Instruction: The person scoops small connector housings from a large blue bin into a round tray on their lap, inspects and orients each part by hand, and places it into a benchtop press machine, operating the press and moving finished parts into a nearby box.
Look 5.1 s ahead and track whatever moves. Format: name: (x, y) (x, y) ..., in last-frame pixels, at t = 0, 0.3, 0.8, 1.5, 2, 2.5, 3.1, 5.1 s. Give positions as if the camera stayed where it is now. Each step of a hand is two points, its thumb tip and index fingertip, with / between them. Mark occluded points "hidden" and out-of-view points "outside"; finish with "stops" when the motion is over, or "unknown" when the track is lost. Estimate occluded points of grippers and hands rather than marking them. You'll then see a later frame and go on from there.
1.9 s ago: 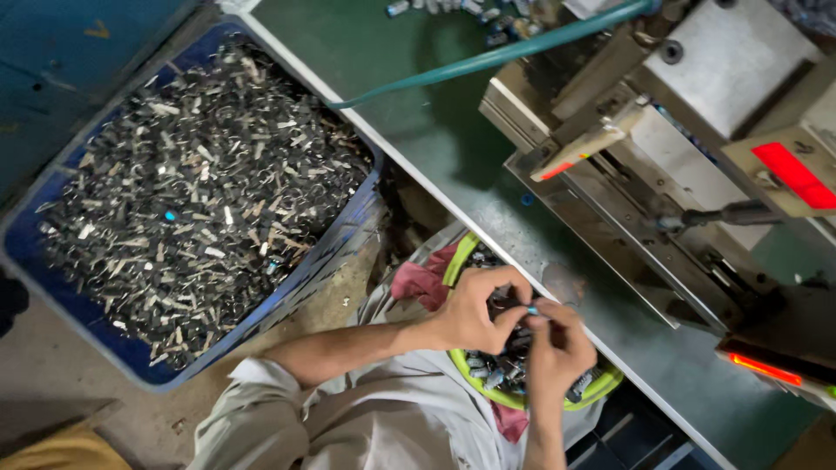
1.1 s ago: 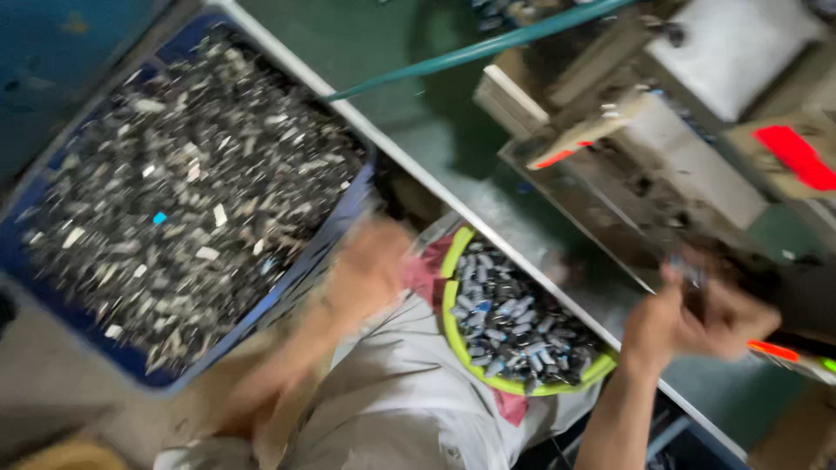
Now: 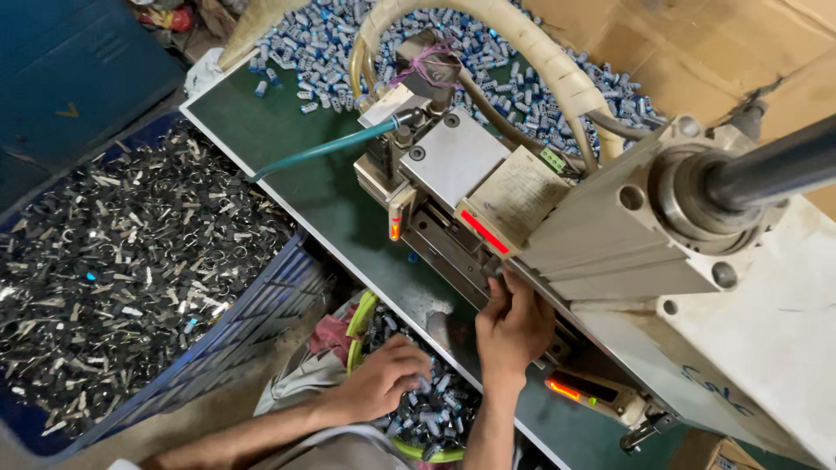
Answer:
grey connector housing with blue end: (422, 383) (424, 362) (414, 366) (400, 373) (455, 308) hidden hidden hidden
left hand: (416, 387)/(424, 379) (424, 361)/(429, 360) (386, 370)/(396, 355) (378, 377)/(385, 369) (369, 345)/(375, 338) (390, 349)/(389, 351) (365, 339)/(359, 345) (416, 422)/(419, 401)
right hand: (498, 279)/(508, 273) (464, 346)/(468, 343) (405, 402)/(405, 389) (388, 372)/(408, 373) (456, 324)/(465, 312) (471, 275)/(486, 259) (381, 367)/(396, 353) unknown

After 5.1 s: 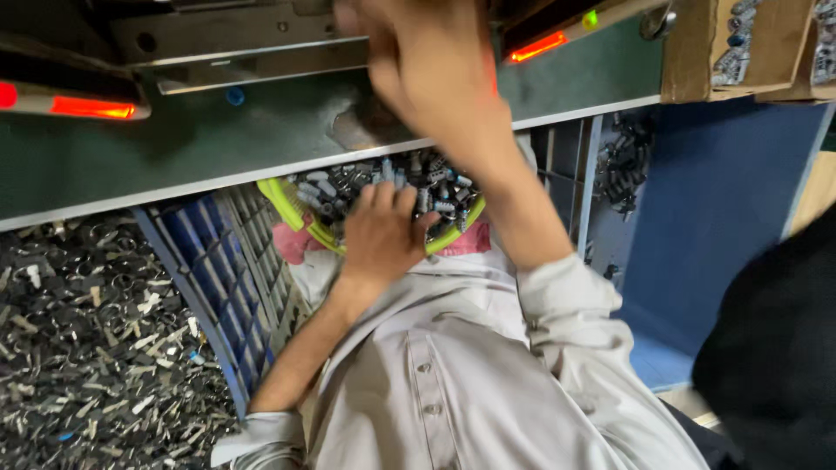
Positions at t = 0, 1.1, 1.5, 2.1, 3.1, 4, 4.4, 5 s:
grey connector housing with blue end: hidden (448, 195) (428, 203) hidden hidden hidden hidden hidden
left hand: (425, 219)/(409, 204) (431, 203)/(424, 190) (410, 206)/(405, 203) (311, 223)/(318, 227) (324, 229)/(297, 211) (359, 227)/(353, 215) (417, 211)/(411, 187) (423, 227)/(438, 207)

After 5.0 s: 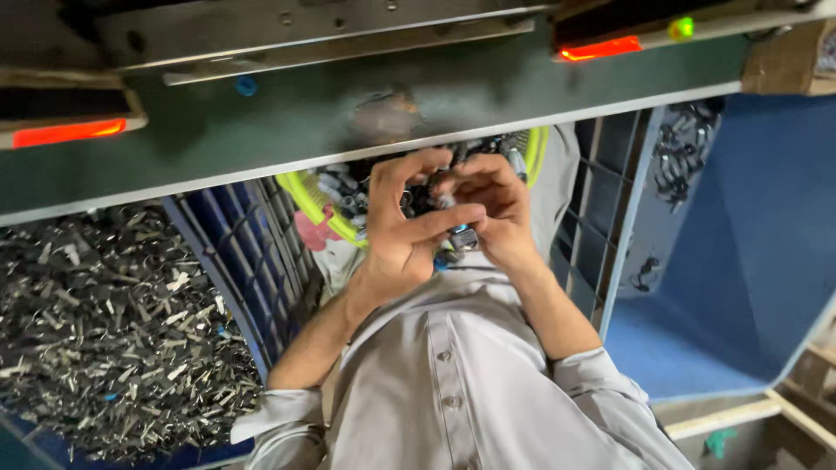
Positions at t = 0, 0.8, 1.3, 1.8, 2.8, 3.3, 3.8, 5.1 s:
grey connector housing with blue end: hidden hidden hidden hidden (420, 158) outside hidden hidden
left hand: (450, 228)/(468, 211) (428, 207)/(420, 198) (356, 214)/(354, 202) (349, 222)/(361, 220) (312, 250)/(307, 238) (388, 242)/(390, 230) (350, 84)/(347, 90) (387, 83)/(369, 112)
right hand: (473, 222)/(466, 184) (444, 208)/(468, 194) unknown

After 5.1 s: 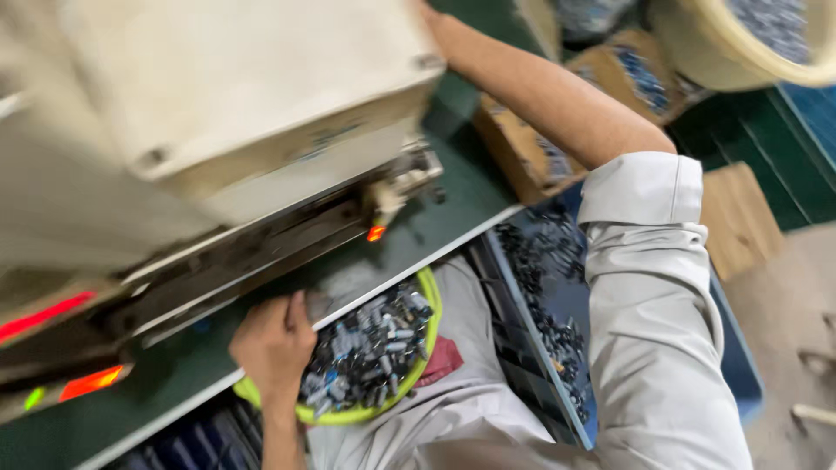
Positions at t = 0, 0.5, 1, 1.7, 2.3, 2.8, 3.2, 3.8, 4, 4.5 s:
grey connector housing with blue end: hidden hidden hidden (400, 333) (374, 304) (260, 217) (243, 229) hidden hidden hidden
grey connector housing with blue end: hidden hidden hidden hidden hidden hidden hidden (340, 347) (337, 314) hidden
left hand: (298, 295)/(291, 319) (299, 291)/(292, 306) (307, 296)/(298, 312) (361, 369)/(351, 364) (340, 370)/(329, 372) (321, 383)/(346, 387) (301, 387)/(311, 390) (322, 383)/(311, 378) (298, 435)/(310, 431) (351, 372)/(335, 373)

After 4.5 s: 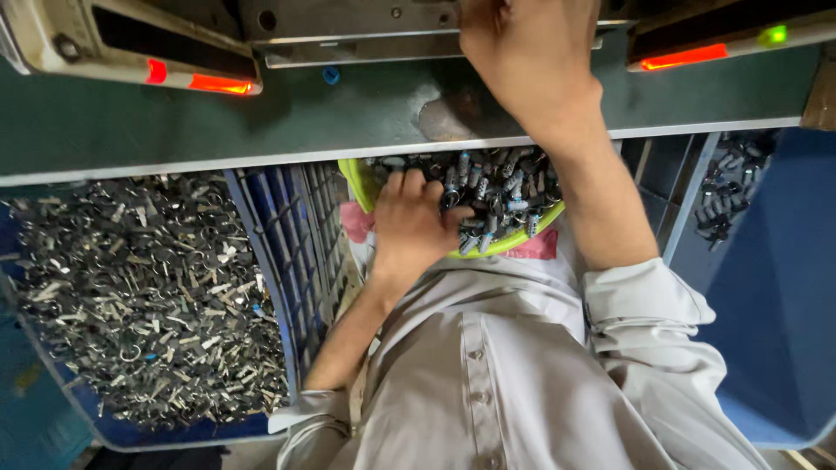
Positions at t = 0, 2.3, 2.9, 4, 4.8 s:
grey connector housing with blue end: hidden hidden (451, 191) (515, 168) hidden
left hand: (453, 207)/(438, 200) (390, 198)/(370, 187) (432, 204)/(417, 188) (427, 181)/(421, 166) (438, 215)/(424, 199)

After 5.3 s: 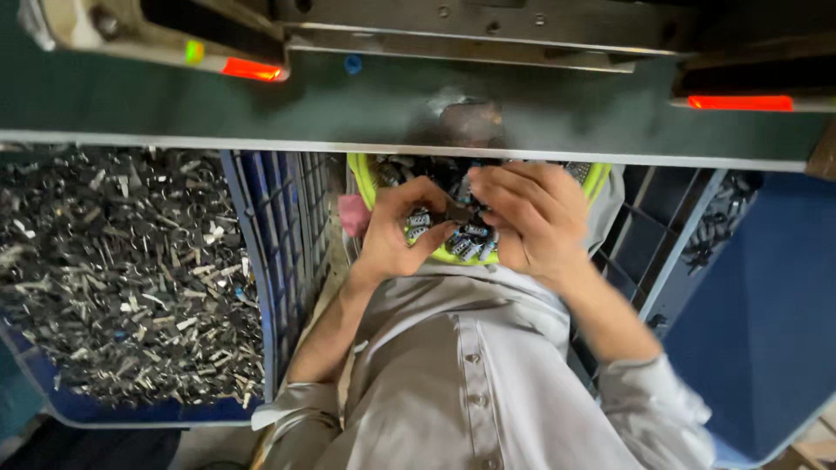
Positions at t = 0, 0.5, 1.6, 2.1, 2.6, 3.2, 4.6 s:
grey connector housing with blue end: hidden hidden hidden hidden hidden (475, 196) outside
left hand: (450, 228)/(438, 214) (463, 215)/(456, 201) (390, 210)/(395, 201) (359, 235)/(364, 223) (400, 266)/(385, 234) (442, 277)/(443, 246) (446, 214)/(441, 194)
right hand: (486, 203)/(481, 175) (493, 200)/(518, 181) (489, 189)/(455, 180) (475, 210)/(456, 191) (457, 224)/(457, 209) (475, 204)/(488, 183) (496, 204)/(487, 189)

